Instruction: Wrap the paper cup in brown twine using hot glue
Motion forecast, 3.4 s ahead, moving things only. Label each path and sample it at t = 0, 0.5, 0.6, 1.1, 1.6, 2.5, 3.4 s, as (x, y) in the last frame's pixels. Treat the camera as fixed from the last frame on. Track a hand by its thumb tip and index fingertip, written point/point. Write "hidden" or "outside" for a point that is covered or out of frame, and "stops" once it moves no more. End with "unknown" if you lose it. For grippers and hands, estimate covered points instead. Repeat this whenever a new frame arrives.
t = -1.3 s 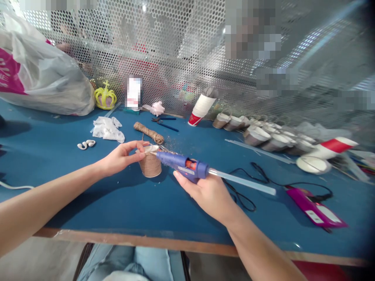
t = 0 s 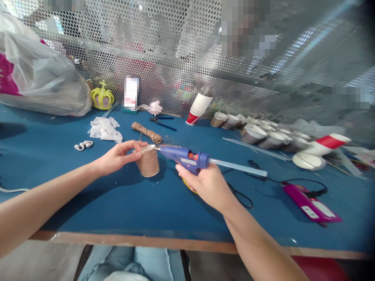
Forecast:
right hand: (178, 166)/(181, 176) (178, 164)/(183, 176) (178, 163)/(184, 176) (178, 165)/(182, 174) (179, 166)/(182, 174) (174, 170)/(174, 178) (175, 171)/(177, 179)

